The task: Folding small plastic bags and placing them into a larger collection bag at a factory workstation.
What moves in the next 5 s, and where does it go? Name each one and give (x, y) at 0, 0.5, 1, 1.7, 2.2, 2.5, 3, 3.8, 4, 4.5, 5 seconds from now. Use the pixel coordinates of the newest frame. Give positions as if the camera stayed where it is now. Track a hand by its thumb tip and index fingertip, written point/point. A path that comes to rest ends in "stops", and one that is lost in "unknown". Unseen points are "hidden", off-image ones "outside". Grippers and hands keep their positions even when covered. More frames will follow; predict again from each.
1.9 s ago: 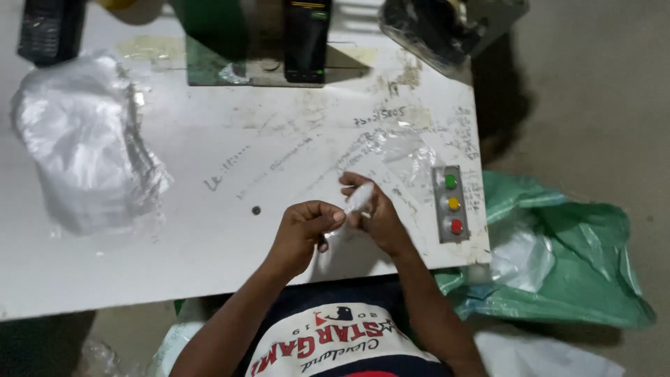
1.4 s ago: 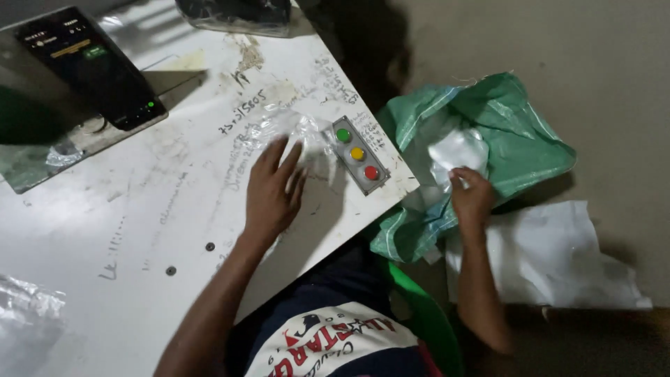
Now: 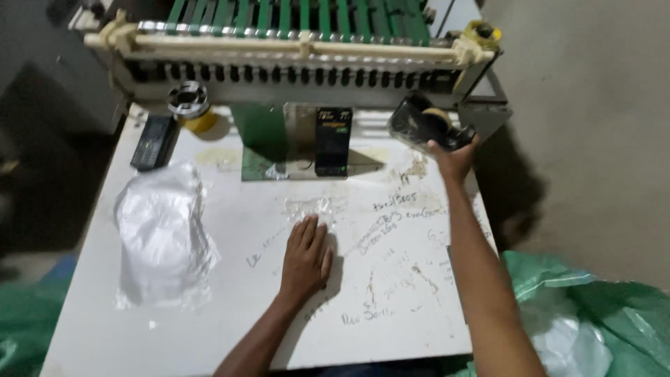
single clear plastic bag: (310, 218) (313, 217) (310, 219) (289, 221) (289, 221) (289, 221) (289, 221) (289, 221) (289, 221) (289, 221) (286, 210)
left hand: (330, 249)/(325, 223) (326, 240)/(316, 216) (322, 237)/(312, 221) (256, 209)/(263, 218) (247, 211)/(256, 231) (247, 209)/(259, 227) (255, 208)/(263, 228) (256, 208)/(263, 227) (255, 209)/(263, 227) (255, 209)/(263, 227) (301, 232)/(289, 215)
right hand: (431, 141)/(475, 131) (423, 151)/(468, 142) (422, 160)/(457, 154) (407, 169)/(404, 183) (380, 158)/(371, 169) (368, 172)/(382, 158) (323, 176)/(358, 155) (348, 181)/(360, 152) (351, 183)/(360, 154) (352, 181)/(357, 157) (345, 191)/(347, 182)

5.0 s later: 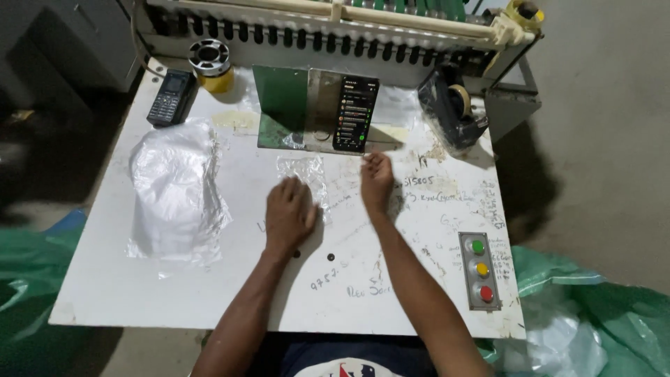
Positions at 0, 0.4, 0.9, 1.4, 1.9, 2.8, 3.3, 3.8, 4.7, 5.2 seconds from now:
left hand: (317, 203)/(307, 185) (308, 200)/(299, 178) (290, 185)/(287, 180) (268, 178)/(274, 207) (266, 175)/(278, 198) (279, 181)/(279, 198) (274, 178)/(282, 197) (274, 178)/(282, 197) (287, 183)/(287, 198) unknown
right hand: (365, 167)/(369, 158) (308, 198)/(301, 180) (361, 162)/(361, 165) (412, 152)/(405, 166) (387, 154)/(383, 170) (386, 155)/(383, 171) (386, 154)/(382, 170) (385, 155)/(382, 171) (451, 145)/(478, 139) (452, 147)/(477, 137)

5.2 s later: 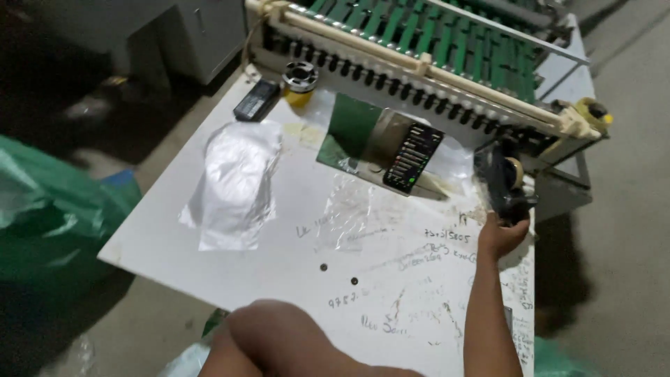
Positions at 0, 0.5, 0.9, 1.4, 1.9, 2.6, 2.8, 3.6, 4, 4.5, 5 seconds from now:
single clear plastic bag: (349, 209) (349, 209) (349, 209) (366, 221) (364, 235) stops
right hand: (492, 215)/(519, 212) (494, 213)/(519, 213) (495, 215)/(520, 213) (471, 212)/(471, 212) (479, 215)/(476, 213) stops

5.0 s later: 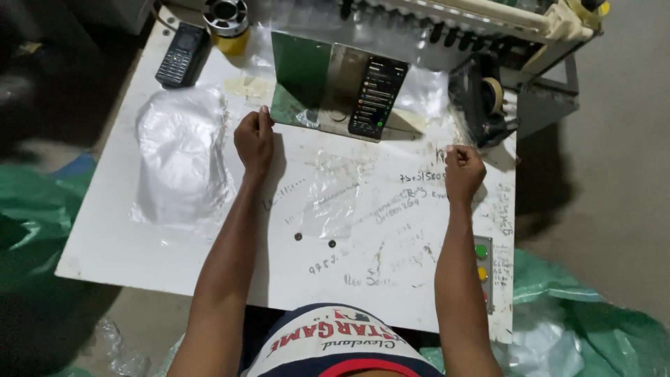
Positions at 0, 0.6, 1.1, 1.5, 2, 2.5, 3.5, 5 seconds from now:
stack of translucent plastic bags: (262, 54) (262, 54) (262, 54) (262, 54) (262, 54) (262, 54) (262, 54) (303, 227)
left hand: (263, 107)/(271, 124) (265, 108)/(272, 127) (266, 108)/(274, 127) (266, 108)/(275, 128) (265, 108)/(271, 126) (279, 117)/(276, 138) (222, 22)/(252, 70) (296, 231)/(298, 208)
right hand: (453, 151)/(450, 151) (455, 152)/(454, 151) (466, 153)/(498, 147) (464, 156)/(495, 144) (470, 158)/(478, 152) (439, 157)/(439, 156) (449, 80)/(447, 96) (318, 200)/(312, 198)

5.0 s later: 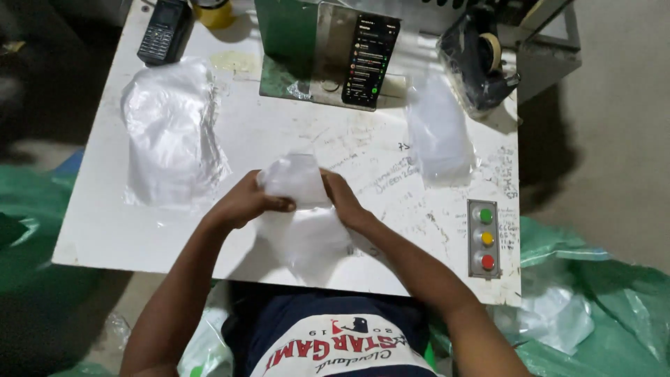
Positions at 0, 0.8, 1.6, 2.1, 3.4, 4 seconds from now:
stack of translucent plastic bags: (300, 209) (364, 184) (325, 195) (343, 217) (398, 221) (458, 148)
stack of translucent plastic bags: (440, 131) (440, 131) (440, 131) (440, 131) (440, 131) (450, 106)
left hand: (291, 211)/(293, 188) (348, 195)/(347, 180) (313, 182)/(289, 165) (327, 215)/(320, 201) (368, 144)/(372, 133) (442, 104)/(412, 93)
right hand: (314, 180)/(307, 179) (363, 197)/(365, 179) (344, 220)/(339, 198) (350, 233)/(352, 214) (403, 220)/(403, 213) (460, 145)/(468, 142)

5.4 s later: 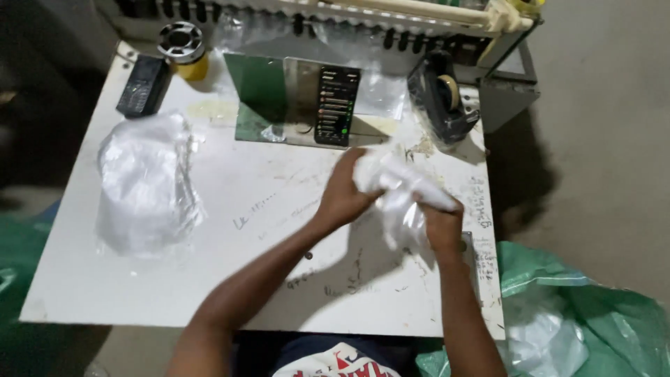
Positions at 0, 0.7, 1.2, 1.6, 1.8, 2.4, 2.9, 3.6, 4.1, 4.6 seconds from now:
stack of translucent plastic bags: (403, 194) (342, 244) (402, 246) (355, 255) (356, 258) (335, 271) (358, 255) (323, 225) (313, 253) (336, 242)
stack of translucent plastic bags: (403, 194) (339, 246) (401, 246) (354, 255) (355, 259) (335, 272) (357, 256) (322, 226) (312, 253) (335, 242)
single clear plastic bag: hidden (133, 199) (246, 217) (334, 228) (338, 227) (341, 251) (352, 250) (323, 225) (313, 253) (336, 242)
left hand: (386, 195)/(367, 163) (167, 211)/(154, 209) (265, 233)/(272, 225) (310, 234)/(319, 240) (328, 231)/(316, 222) (315, 254)/(310, 255) (328, 253)/(337, 243) (346, 276)/(350, 275) (310, 274)/(312, 243) (348, 258)/(350, 249)
right hand: (413, 201)/(420, 196) (344, 250)/(358, 228) (399, 250)/(414, 244) (361, 283)/(357, 265) (367, 276)/(355, 264) (341, 273)/(347, 248) (353, 258)/(356, 240) (349, 235)/(341, 255) (344, 249)/(336, 220) (367, 250)/(369, 209)

